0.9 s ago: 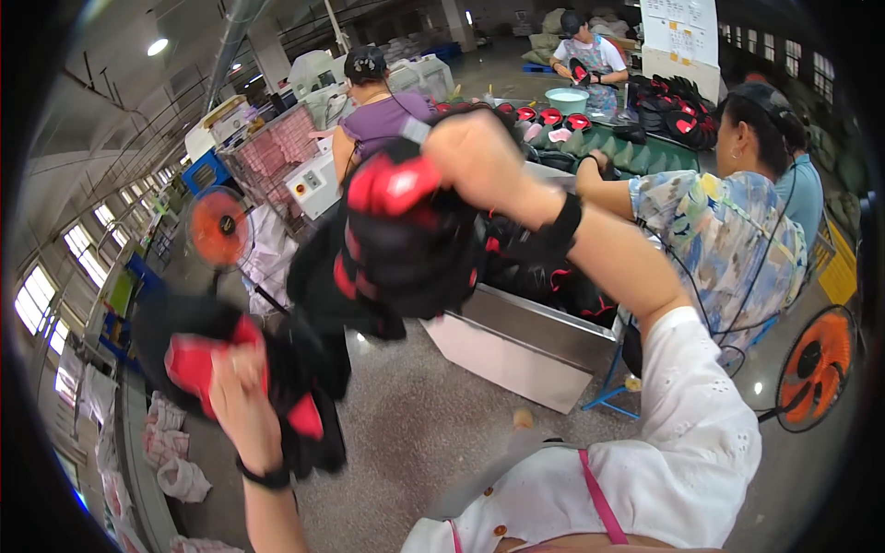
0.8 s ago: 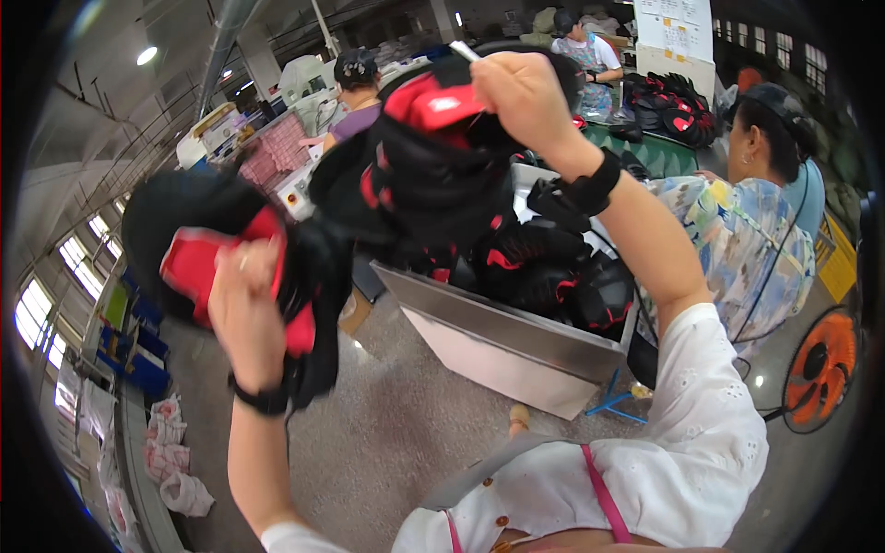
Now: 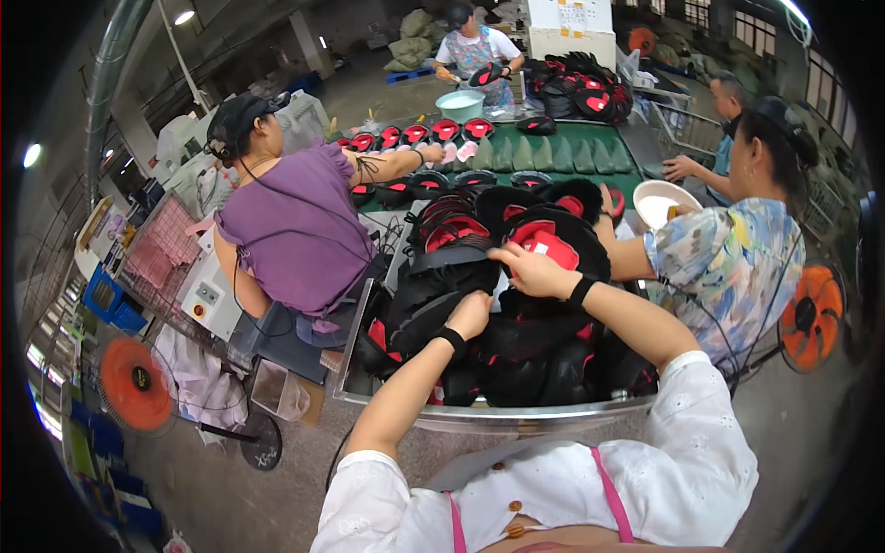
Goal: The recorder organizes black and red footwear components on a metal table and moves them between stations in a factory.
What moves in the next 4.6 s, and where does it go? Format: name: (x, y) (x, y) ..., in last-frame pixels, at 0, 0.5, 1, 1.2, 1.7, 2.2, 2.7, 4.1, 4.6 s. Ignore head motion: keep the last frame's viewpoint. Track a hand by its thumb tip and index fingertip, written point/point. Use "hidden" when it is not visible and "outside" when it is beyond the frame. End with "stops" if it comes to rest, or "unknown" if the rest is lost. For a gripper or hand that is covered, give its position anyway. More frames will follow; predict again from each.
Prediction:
bundle of black and red shoe uppers: (543, 249) (550, 267) (550, 267) (550, 267) (550, 267) (550, 267) (550, 267) hidden hidden
thin white tying strap: hidden (412, 419) (385, 475) (466, 537) outside hidden (799, 475) (838, 404) (843, 357)
left hand: (494, 295)/(489, 304) (393, 501)/(395, 500) (318, 512)/(324, 519) (444, 543)/(455, 549) (638, 467)/(634, 480) unknown
right hand: (515, 280)/(494, 263) (472, 292)/(430, 292) (416, 459)/(386, 434) (480, 548)/(475, 540) outside unknown

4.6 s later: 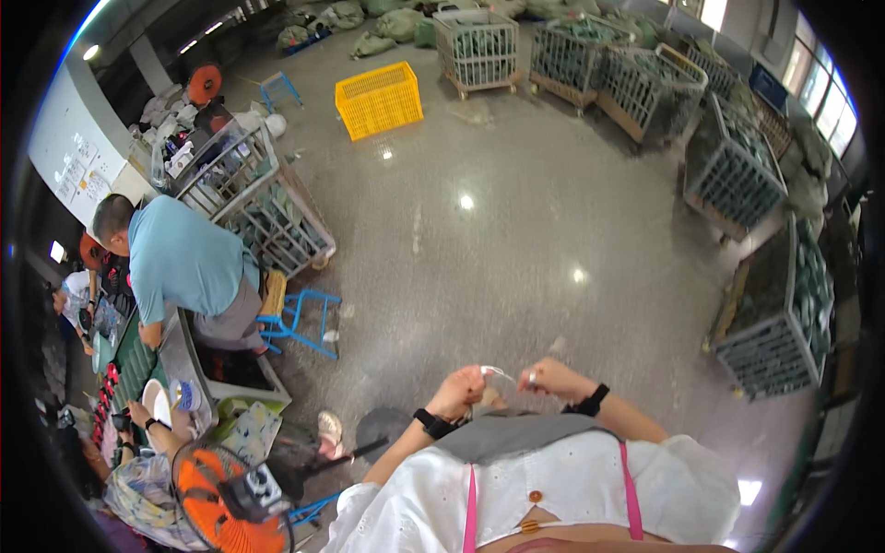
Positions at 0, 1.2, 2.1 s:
thin white tying strap: (499, 373) (375, 122) (296, 102)
left hand: (477, 363)/(488, 375) (376, 116)/(374, 121) (296, 95)/(296, 97)
right hand: (521, 371)/(523, 387) (374, 125)/(376, 128) (304, 107)/(304, 108)

